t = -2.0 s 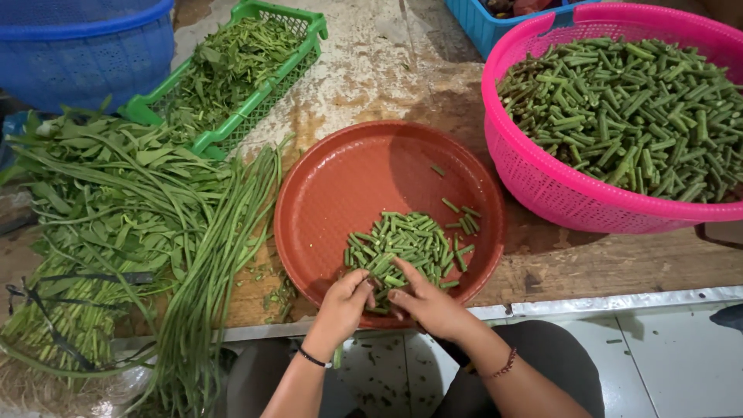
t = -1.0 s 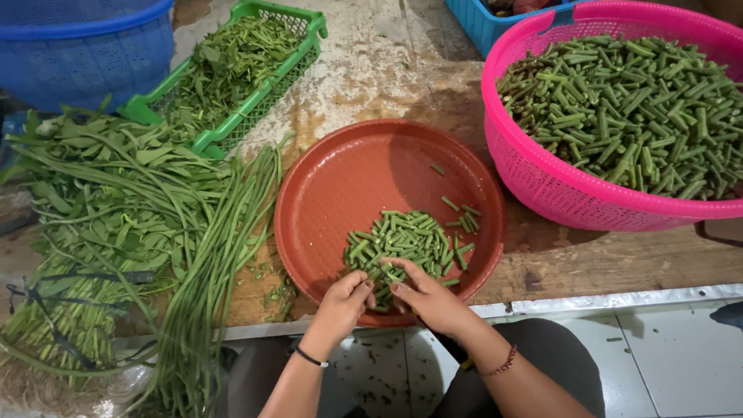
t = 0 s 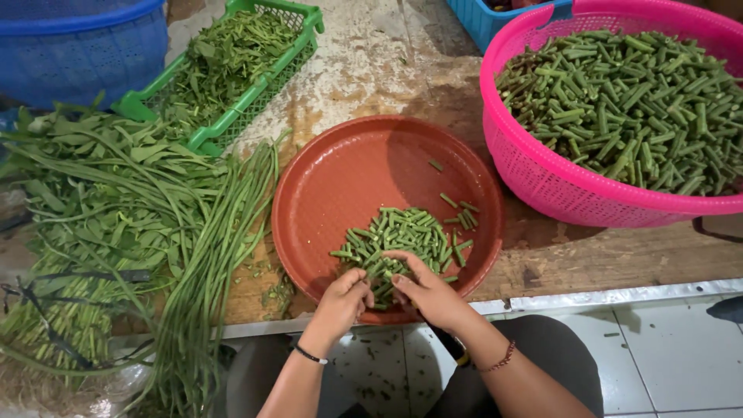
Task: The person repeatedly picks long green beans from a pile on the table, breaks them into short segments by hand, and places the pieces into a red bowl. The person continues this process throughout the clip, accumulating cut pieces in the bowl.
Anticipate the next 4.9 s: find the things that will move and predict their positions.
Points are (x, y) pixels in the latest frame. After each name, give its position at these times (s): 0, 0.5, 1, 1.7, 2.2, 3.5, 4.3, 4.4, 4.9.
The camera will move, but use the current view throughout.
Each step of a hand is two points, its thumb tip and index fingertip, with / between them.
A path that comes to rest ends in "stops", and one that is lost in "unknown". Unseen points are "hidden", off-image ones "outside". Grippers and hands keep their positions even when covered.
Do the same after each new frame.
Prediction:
black and yellow utility knife: (441, 337) (436, 340) (435, 333) (439, 338) (435, 330) (456, 290) (452, 291) (450, 296) (440, 326)
left hand: (366, 283)/(373, 283) (374, 280)/(378, 286) (379, 278)/(386, 271) (373, 280)/(379, 283) (375, 283)/(379, 271) (409, 274)/(396, 236) (394, 282)/(390, 239) (392, 290)/(386, 244) (375, 316)/(373, 272)
right hand: (392, 280)/(382, 257) (387, 287)/(380, 267) (396, 278)/(394, 253) (387, 293)/(381, 259) (396, 274)/(403, 242) (409, 240)/(415, 217) (407, 243)/(413, 221) (406, 250)/(409, 227) (395, 280)/(408, 245)

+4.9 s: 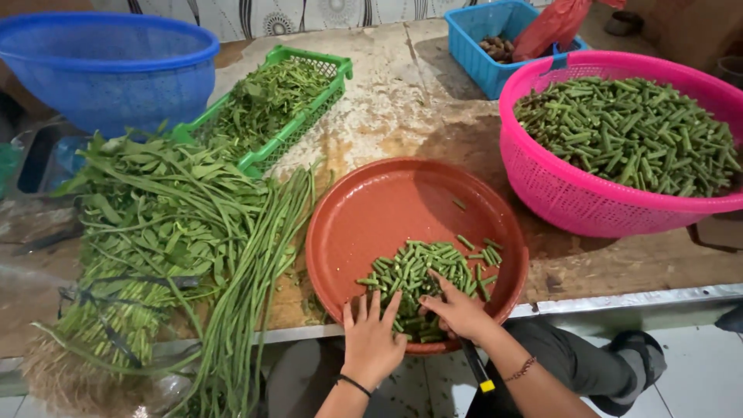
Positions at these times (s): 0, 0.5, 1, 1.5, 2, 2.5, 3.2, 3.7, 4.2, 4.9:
black and yellow utility knife: (464, 343) (479, 250) (485, 296) (508, 334) (459, 397) outside (382, 372) (364, 353) (369, 341) (442, 361)
single green bean: hidden hidden hidden hidden (396, 390) (355, 370) (308, 319) (306, 317) (288, 328) (356, 299)
left hand: (400, 334)/(397, 292) (348, 308)/(336, 274) (271, 274)/(261, 265) (240, 260)/(236, 257) outside/(376, 415) (337, 350)/(350, 327) (299, 327)/(298, 324) (300, 320)/(299, 314) (286, 332)/(277, 316) (349, 312)/(353, 312)
right hand: (421, 297)/(429, 266) (471, 258)/(478, 229) (471, 306)/(466, 267) (484, 347)/(476, 301) (399, 353)/(379, 325) outside (325, 328)/(311, 309) (307, 300)/(299, 303) (304, 305)/(289, 285) (381, 315)/(361, 288)

